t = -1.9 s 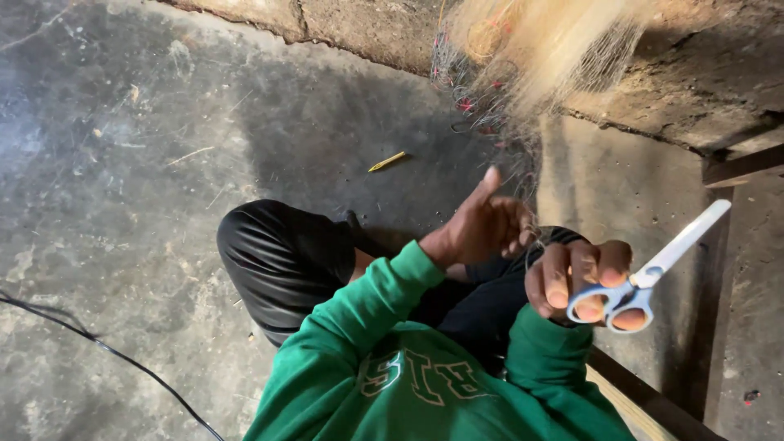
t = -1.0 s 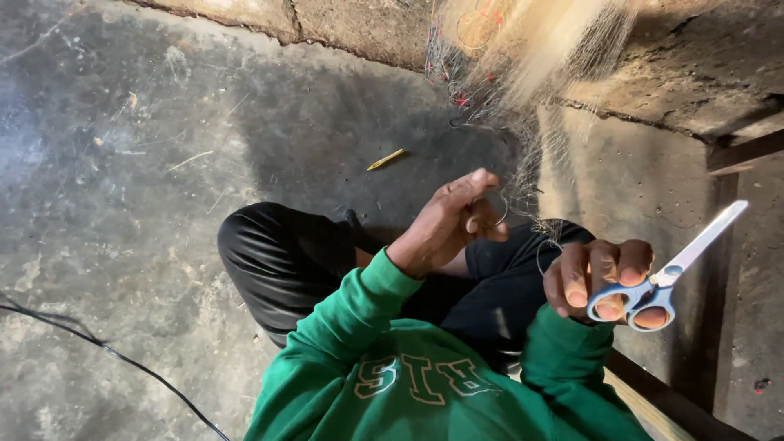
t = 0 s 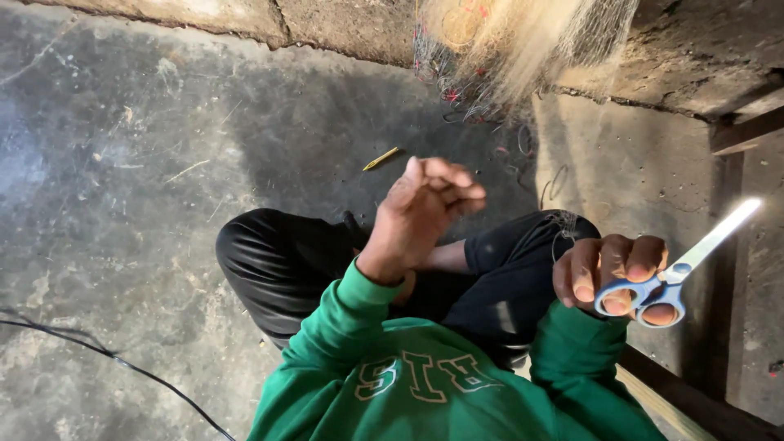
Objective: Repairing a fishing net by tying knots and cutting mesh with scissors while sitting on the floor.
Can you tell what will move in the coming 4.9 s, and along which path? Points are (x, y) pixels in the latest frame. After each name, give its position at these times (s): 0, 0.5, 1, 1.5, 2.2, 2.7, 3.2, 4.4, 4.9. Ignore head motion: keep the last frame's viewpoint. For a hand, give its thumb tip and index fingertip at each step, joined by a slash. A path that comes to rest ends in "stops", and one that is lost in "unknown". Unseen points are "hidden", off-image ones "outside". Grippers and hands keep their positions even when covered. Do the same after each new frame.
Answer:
blue-handled scissors: (674, 274) (705, 299) (737, 300) (699, 253) (689, 246) (626, 229) (483, 244) hidden hidden
pale fishing net with metal rings: (527, 59) (533, 53) (542, 63) (522, 80) (516, 84) (512, 83) (496, 77) (505, 71) (498, 80)
left hand: (418, 161)/(458, 178) (474, 146)/(498, 177) (485, 152)/(500, 153) (382, 152)/(406, 156) (355, 151)/(378, 144) (442, 207)/(420, 164) (453, 206)/(436, 181) (445, 213)/(423, 191) (426, 197)/(408, 180)
right hand: (665, 316)/(636, 282) (697, 340)/(666, 307) (729, 341)/(702, 306) (698, 296)/(668, 264) (687, 289)/(656, 258) (629, 279)/(599, 230) (493, 252)/(487, 232) (469, 217)/(467, 193) (507, 218)/(492, 211)

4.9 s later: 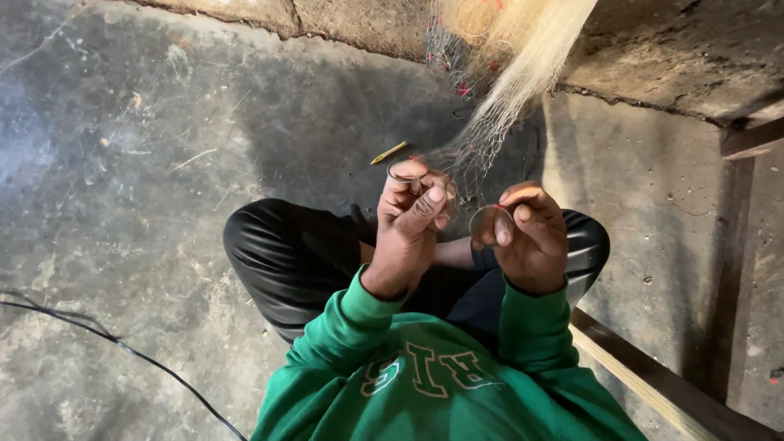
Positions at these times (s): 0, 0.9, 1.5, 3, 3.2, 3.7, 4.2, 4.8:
pale fishing net with metal rings: (517, 74) (519, 79) (522, 78) (518, 84) (516, 87) (513, 88) (513, 96) (513, 96)
left hand: (440, 190)/(423, 173) (442, 200)/(426, 181) (456, 223)/(438, 195) (411, 190)/(402, 170) (413, 186)/(404, 162) (439, 200)/(425, 178) (425, 195)/(416, 185) (408, 216)/(406, 210)
right hand: (520, 214)/(505, 206) (510, 204)/(506, 207) (506, 219)/(499, 223) (529, 180)/(525, 174) (540, 185)/(524, 180) (514, 199)/(508, 195) (504, 224)/(495, 226) (484, 245)/(488, 242)

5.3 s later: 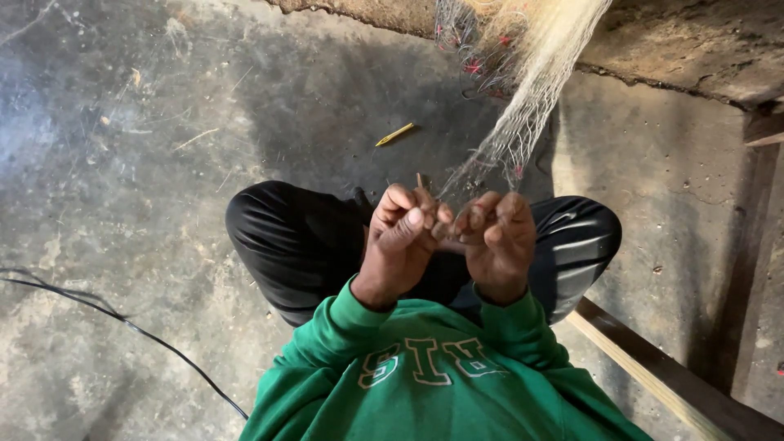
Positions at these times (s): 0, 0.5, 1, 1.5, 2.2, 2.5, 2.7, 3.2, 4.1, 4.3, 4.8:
pale fishing net with metal rings: (539, 71) (534, 71) (537, 70) (554, 61) (545, 59) (536, 56) (534, 58) (535, 54) (524, 63) stops
left hand: (419, 213)/(411, 210) (421, 218)/(411, 216) (437, 180)/(429, 183) (491, 189)/(495, 215) (441, 186)/(468, 195) (435, 206)/(453, 211) (435, 203)/(450, 206) (433, 200)/(449, 207) (429, 193)/(447, 200) (429, 197)/(447, 204) (424, 198)/(438, 207)
right hand: (485, 232)/(505, 223) (485, 220)/(511, 224) (484, 233)/(489, 236) (488, 239)/(488, 242) (518, 217)/(507, 224) (530, 203)/(518, 210) (552, 209)/(541, 215) (479, 189)/(471, 166) (480, 195)/(480, 199) (485, 192)/(485, 194) (546, 170)/(542, 179)

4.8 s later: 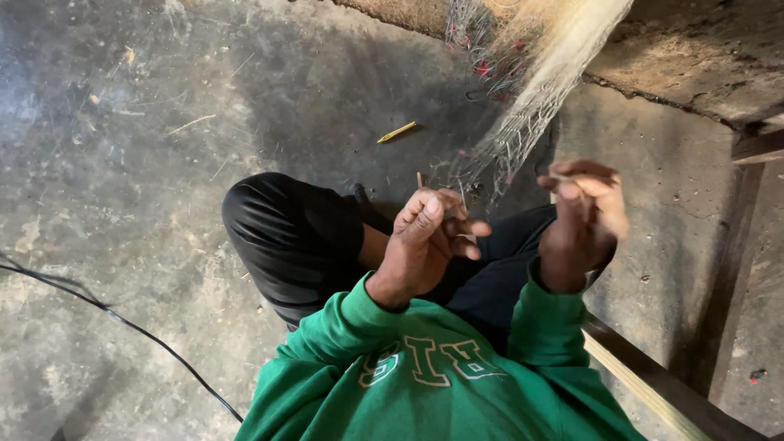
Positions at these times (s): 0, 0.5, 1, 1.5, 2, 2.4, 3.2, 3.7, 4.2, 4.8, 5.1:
blue-handled scissors: (420, 181) hidden hidden hidden (508, 251) (473, 251) (465, 232) (474, 233) (578, 210) hidden hidden
pale fishing net with metal rings: (549, 71) (550, 64) (549, 56) (549, 58) (552, 56) (549, 56) (547, 63) (545, 62) (540, 68) (549, 61) (554, 50)
left hand: (436, 203)/(449, 212) (427, 196)/(443, 201) (421, 191)/(436, 196) (417, 186)/(428, 198) (423, 182)/(437, 192) (424, 185)/(439, 194) (429, 190)/(444, 199) (425, 186)/(440, 195) (421, 187)/(434, 195) (414, 183)/(428, 194) (405, 177)/(424, 190)
right hand: (560, 181)/(554, 190) (448, 200)/(439, 207) (447, 194)/(448, 201) (446, 201)/(455, 206) (503, 296)/(488, 258) (488, 297)/(445, 268) (473, 272)/(447, 247) (475, 274)/(458, 250) (535, 234)/(545, 197) (446, 214)/(428, 201) (455, 194)/(446, 181)

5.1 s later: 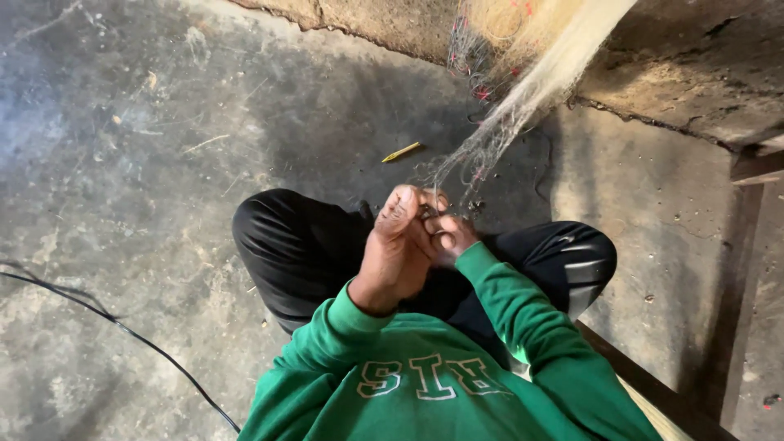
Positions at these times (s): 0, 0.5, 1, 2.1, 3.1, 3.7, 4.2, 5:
pale fishing net with metal rings: (545, 74) (545, 72) (547, 78) (560, 35) (521, 58) (501, 97) (525, 79) (537, 59)
left hand: (408, 190)/(426, 202) (403, 189)/(417, 198) (398, 186)/(409, 198) (375, 164)/(387, 173) (372, 144)/(359, 123) (395, 178)/(363, 148) (407, 198)/(366, 167) (428, 192)/(398, 178)
right hand: (458, 211)/(449, 198) (456, 200)/(441, 187) (476, 211)/(477, 224) (518, 180)/(512, 186) (461, 173)/(485, 175) (458, 202)/(468, 192) (429, 177)/(424, 151) (496, 216)/(494, 210)

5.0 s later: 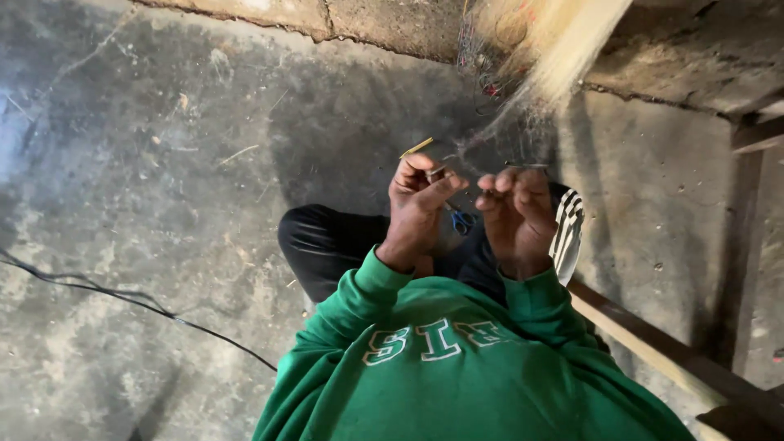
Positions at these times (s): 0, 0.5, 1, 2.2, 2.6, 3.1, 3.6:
pale fishing net with metal rings: (549, 59) (573, 78) (564, 76) (557, 90) (562, 91) (563, 87) (552, 84)
left hand: (461, 180)/(433, 170) (509, 188)/(524, 213) (507, 175)/(510, 186) (491, 216)/(491, 212) (479, 204)/(478, 209) (473, 197)/(473, 201) (462, 188)/(458, 196)
right hand: (521, 195)/(519, 190) (554, 230)/(550, 224) (560, 226)/(558, 222) (562, 201)/(559, 197) (579, 209)/(576, 200) (560, 218)/(561, 210) (510, 215)/(513, 210)

